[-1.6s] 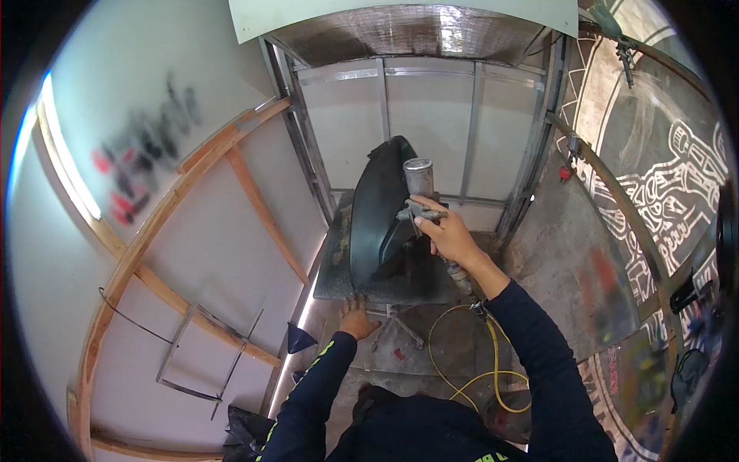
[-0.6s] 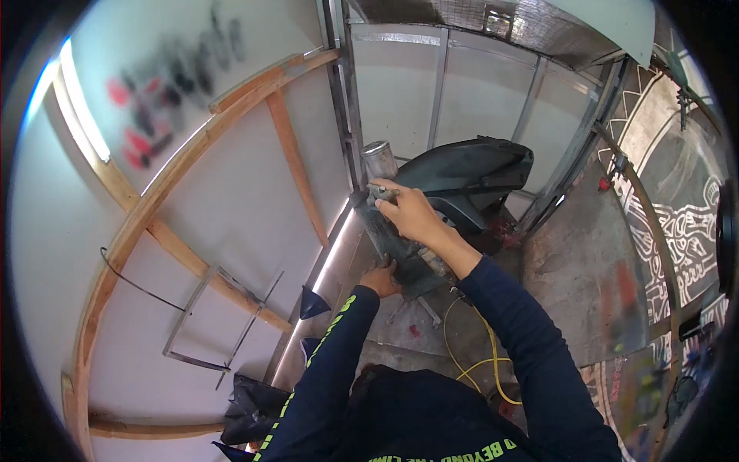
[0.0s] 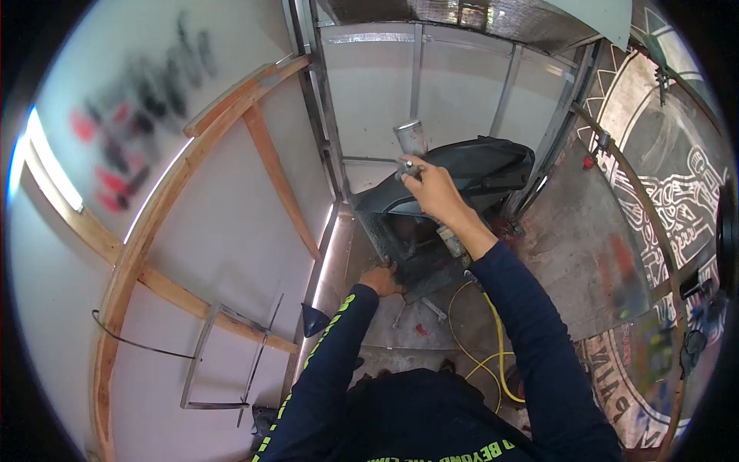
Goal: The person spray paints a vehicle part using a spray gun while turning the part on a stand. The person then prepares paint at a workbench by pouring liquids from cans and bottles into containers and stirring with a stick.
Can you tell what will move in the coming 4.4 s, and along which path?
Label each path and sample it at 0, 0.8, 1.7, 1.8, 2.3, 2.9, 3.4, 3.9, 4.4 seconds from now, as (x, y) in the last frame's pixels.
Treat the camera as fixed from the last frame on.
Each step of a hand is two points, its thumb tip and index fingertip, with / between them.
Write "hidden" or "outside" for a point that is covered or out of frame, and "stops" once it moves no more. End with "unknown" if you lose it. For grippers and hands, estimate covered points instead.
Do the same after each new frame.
metal spray gun with paint cup: (412, 167) (390, 172) (480, 132) (488, 130) (528, 131) (529, 144) (471, 140) (414, 166) (386, 189)
dark gray vehicle fairing panel: (460, 176) (458, 176) (442, 187) (443, 186) (443, 183) (445, 184) (442, 185) (456, 176) (458, 178)
left hand: (405, 290)/(396, 260) (398, 283)/(390, 256) stops
right hand: (404, 176)/(403, 159) (384, 180)/(380, 163) (476, 137)/(471, 125) (483, 137)/(479, 125) (521, 134)/(519, 123) (522, 148)/(522, 134) (464, 149)/(464, 136) (409, 173)/(408, 156) (382, 199)/(379, 179)

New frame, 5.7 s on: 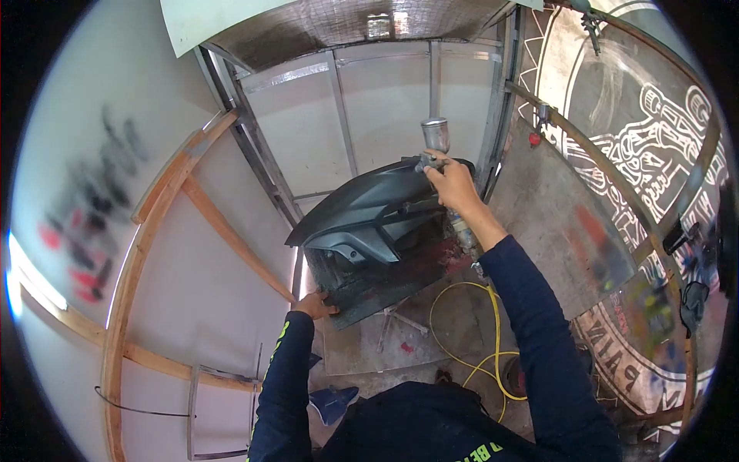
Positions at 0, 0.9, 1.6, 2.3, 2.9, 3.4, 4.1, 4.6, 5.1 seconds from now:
metal spray gun with paint cup: (434, 161) (346, 190) (290, 248) (361, 196) (418, 168) (463, 163) (433, 176) (358, 206) (298, 251)
right hand: (426, 168)/(426, 153) (340, 201)/(339, 184) (290, 259)/(283, 241) (357, 208)/(355, 193) (413, 178)/(411, 163) (455, 165)/(456, 147) (427, 186)/(426, 166) (355, 216)/(352, 196) (299, 265)/(293, 246)

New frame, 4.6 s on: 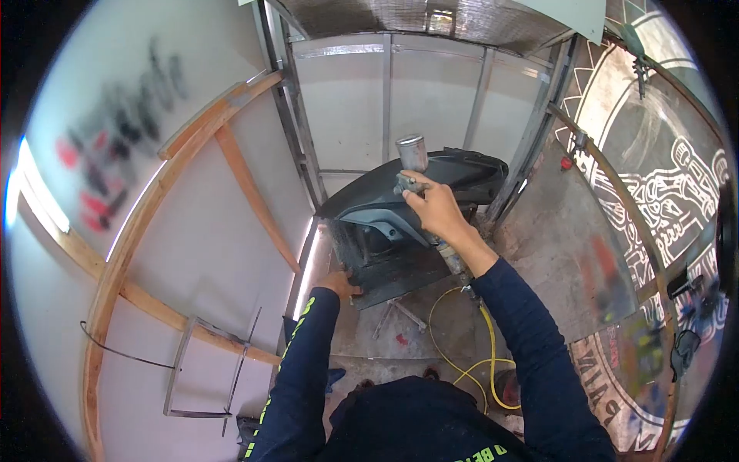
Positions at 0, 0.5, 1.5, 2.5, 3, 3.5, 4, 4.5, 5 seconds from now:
metal spray gun with paint cup: (411, 181) (341, 214) (475, 183) (528, 170) (483, 172) (427, 167) (453, 183) (423, 189) (347, 219)
dark gray vehicle fairing panel: (398, 196) (416, 189) (408, 193) (411, 191) (409, 193) (402, 194) (403, 195) (403, 196) (414, 188)
left hand: (361, 289)/(349, 265) (362, 290)/(349, 268) (359, 291)/(346, 264) (353, 297)/(343, 261) (357, 298)/(345, 262) (356, 300)/(345, 263) (356, 299)/(346, 264) (355, 298)/(347, 266) (361, 306)/(352, 271)
right hand: (408, 190)/(407, 171) (339, 228)/(335, 208) (471, 190)/(470, 174) (522, 178)/(523, 160) (480, 179)/(476, 164) (426, 177)/(419, 161) (451, 191)/(446, 175) (420, 197)/(418, 178) (345, 229)/(342, 207)

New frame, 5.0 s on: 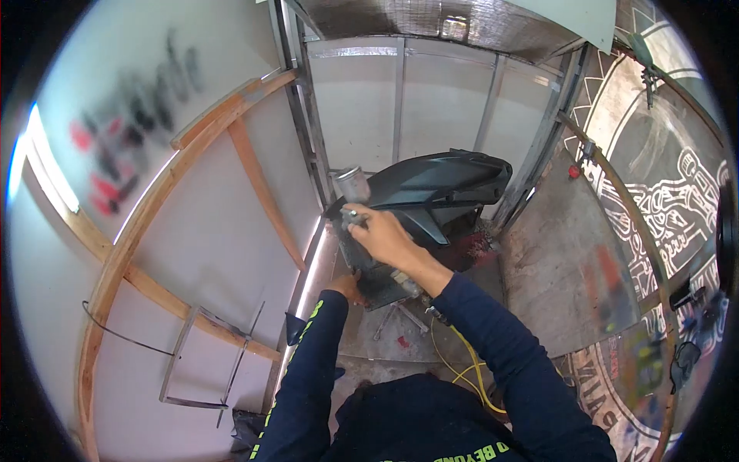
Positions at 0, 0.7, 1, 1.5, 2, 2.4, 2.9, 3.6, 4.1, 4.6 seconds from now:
metal spray gun with paint cup: (354, 214) (488, 196) (518, 208) (505, 213) (487, 207) (508, 224) (479, 221) (461, 212) (449, 202) (460, 224)
dark gray vehicle fairing panel: (421, 189) (416, 194) (417, 193) (416, 193) (414, 194) (416, 194) (416, 195) (410, 197) (406, 196) (420, 192)
paint-stained rotating stand: (395, 275) (401, 263) (402, 262) (404, 263) (405, 264) (406, 264) stops
left hand: (364, 303)/(357, 268) (358, 298)/(350, 260) (356, 294)/(349, 258) (357, 298)/(349, 259) (356, 298)/(349, 259) (356, 295)/(348, 255) (349, 287)/(349, 267) (362, 302)/(354, 274) (363, 307)/(355, 281) (364, 305)/(357, 284)
right hand: (352, 223)/(350, 202) (485, 203)/(482, 187) (514, 214)/(513, 199) (503, 222)/(502, 204) (484, 218)/(480, 196) (501, 232)/(500, 213) (481, 232)/(474, 206) (471, 228)/(456, 206) (457, 215)/(441, 192) (473, 239)/(452, 222)

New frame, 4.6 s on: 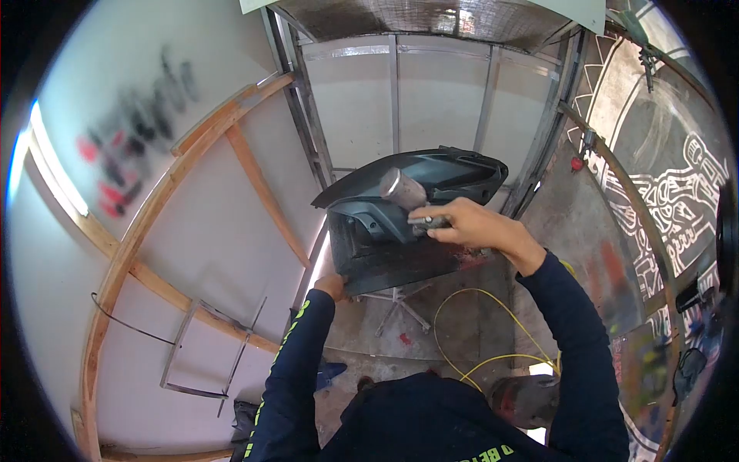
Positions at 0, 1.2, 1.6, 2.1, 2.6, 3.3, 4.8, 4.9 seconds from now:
metal spray gun with paint cup: (423, 218) (472, 232) (421, 232) (440, 247) (492, 251) (512, 228) (442, 176) (424, 180)
dark gray vehicle fairing panel: (406, 188) (399, 197) (388, 200) (398, 194) (407, 194) (406, 192) (396, 198) (389, 199)
left hand: (350, 300)/(346, 279) (373, 311)/(370, 295) (395, 320)/(388, 306) (408, 320)/(401, 305) (409, 319)/(403, 304) (383, 313)/(375, 296) (391, 319)/(378, 304) (397, 321)/(384, 306)
right hand: (436, 233)/(415, 216) (469, 250)/(462, 224) (419, 244)/(414, 216) (435, 260)/(434, 233) (483, 258)/(488, 236) (508, 239)/(511, 216) (441, 185)/(433, 171) (424, 191)/(415, 176)

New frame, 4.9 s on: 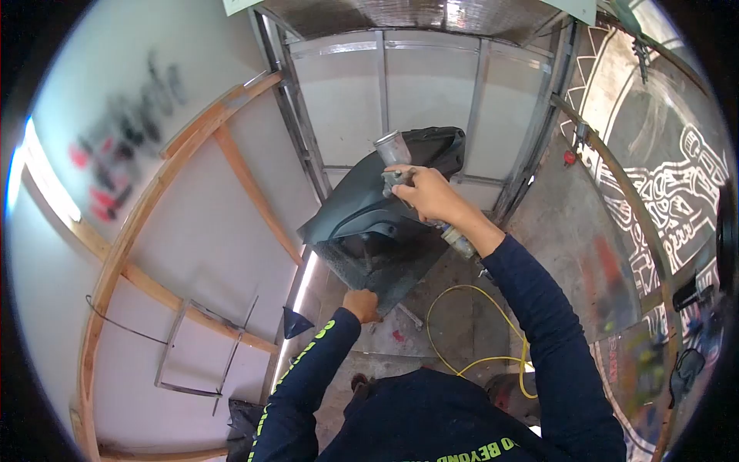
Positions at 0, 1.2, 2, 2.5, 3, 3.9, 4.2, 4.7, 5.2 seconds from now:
metal spray gun with paint cup: (398, 177) (436, 242) (405, 317) (445, 255) (430, 276) (443, 217) (397, 173) (315, 158) (265, 186)
dark gray vehicle fairing panel: (372, 196) (390, 191) (399, 194) (396, 191) (396, 188) (395, 173) (381, 164) (394, 168) (381, 168)
paint-stained rotating stand: (385, 255) (376, 257) (370, 258) (375, 252) (373, 248) (376, 239) (376, 236) (361, 235) (368, 249)
left hand: (381, 319)/(368, 305) (345, 309)/(340, 283) (339, 327)/(343, 295) (349, 329)/(351, 303) (366, 331)/(368, 309) (393, 325)/(402, 298) (357, 303)/(360, 274) (334, 300)/(327, 272) (337, 326)/(335, 295)
right hand: (398, 187)/(390, 173) (434, 258)/(430, 230) (402, 335)/(400, 305) (443, 270)/(447, 239) (430, 294)/(427, 263) (436, 227)/(442, 203) (387, 185)/(392, 163) (308, 164)/(310, 140) (263, 197)/(260, 174)

